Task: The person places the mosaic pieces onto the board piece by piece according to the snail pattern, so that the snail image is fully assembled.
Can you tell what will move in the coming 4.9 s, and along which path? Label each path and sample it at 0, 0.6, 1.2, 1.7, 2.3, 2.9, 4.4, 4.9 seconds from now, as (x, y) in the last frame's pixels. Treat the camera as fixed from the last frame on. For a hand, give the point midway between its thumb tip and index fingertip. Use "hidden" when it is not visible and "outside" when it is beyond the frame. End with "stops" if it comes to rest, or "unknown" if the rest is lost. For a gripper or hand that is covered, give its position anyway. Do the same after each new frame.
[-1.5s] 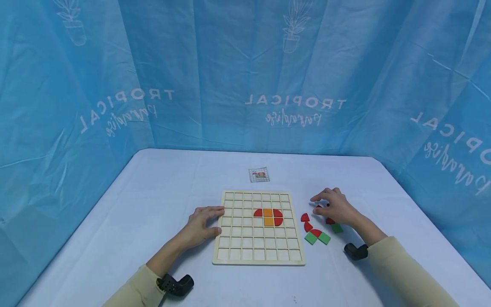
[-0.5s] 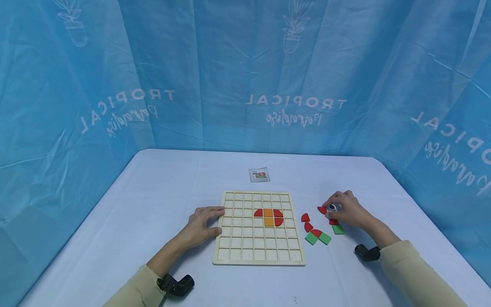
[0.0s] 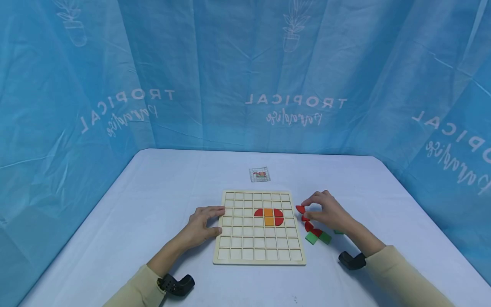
red quarter-circle tile: (301, 209) (268, 217) (259, 220) stops
green square tile: (325, 238) (325, 238) (325, 238) (325, 238) (325, 238) (324, 238) (282, 228) (270, 230)
right hand: (297, 210) (264, 217) (256, 221) (256, 220) (296, 220) (317, 237) (277, 229) (265, 230)

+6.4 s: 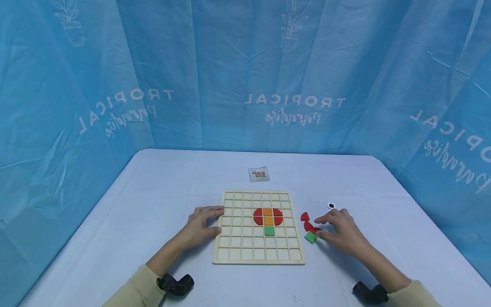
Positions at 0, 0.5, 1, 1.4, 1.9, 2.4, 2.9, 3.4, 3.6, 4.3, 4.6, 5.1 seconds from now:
red quarter-circle tile: (315, 230) (316, 231) (314, 231) (314, 234) (313, 234) (298, 227) (280, 230) stops
right hand: (309, 228) (312, 230) (310, 231) (308, 233) (306, 233) (290, 229) (273, 230) (272, 231) (279, 227) (301, 239) stops

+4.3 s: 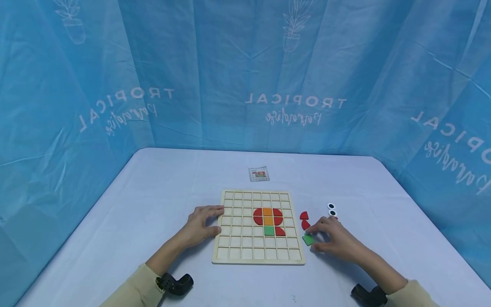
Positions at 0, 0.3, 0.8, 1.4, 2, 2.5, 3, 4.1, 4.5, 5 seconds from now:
green square tile: (308, 240) (309, 240) (309, 239) (291, 232) (264, 227) (258, 229) stops
right hand: (301, 239) (301, 239) (300, 239) (285, 233) (259, 227) (253, 229) (252, 231) (300, 225) stops

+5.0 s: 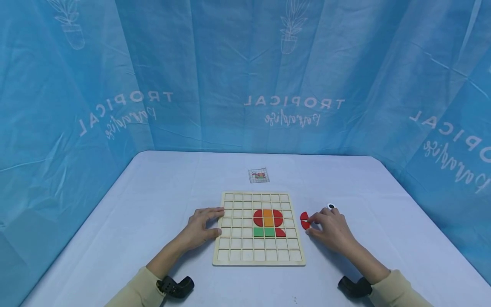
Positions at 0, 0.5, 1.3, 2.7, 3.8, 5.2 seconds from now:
red quarter-circle tile: (305, 225) (300, 221) (251, 227) (248, 231) stops
green square tile: (339, 229) (339, 229) (339, 229) hidden (339, 229) (294, 221)
right hand: (302, 227) (297, 223) (249, 229) (288, 219) (332, 228) (289, 222)

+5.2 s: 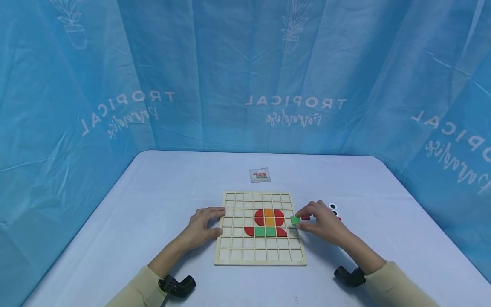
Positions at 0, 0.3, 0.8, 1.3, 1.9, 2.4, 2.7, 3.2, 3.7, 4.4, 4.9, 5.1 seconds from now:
green square tile: (295, 221) (273, 217) (251, 219) stops
red quarter-circle tile: (305, 217) (305, 217) (305, 217) (305, 217) (305, 217) (305, 217) (305, 217) (306, 219) (306, 223) (306, 221) (284, 210) (271, 209)
right hand: (290, 221) (268, 217) (246, 220) (244, 220) (245, 220) (282, 213) (297, 214) (302, 221) (300, 223) (298, 221) (277, 211) (262, 209)

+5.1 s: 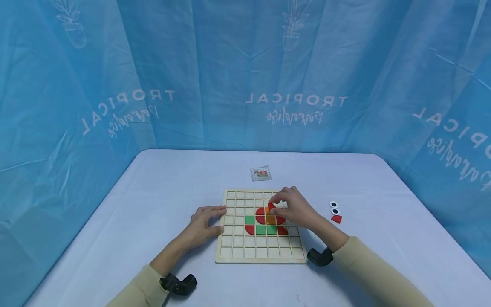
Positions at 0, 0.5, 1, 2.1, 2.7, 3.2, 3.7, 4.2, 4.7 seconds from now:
red quarter-circle tile: (272, 207) (251, 205) (248, 209) stops
red quarter-circle tile: (337, 219) (337, 219) (337, 219) hidden (335, 219) (336, 218) (334, 218) (295, 208) (253, 205)
right hand: (264, 207) (244, 206) (242, 209) (282, 203) (330, 216) (333, 220) (330, 219) (292, 209) (250, 204)

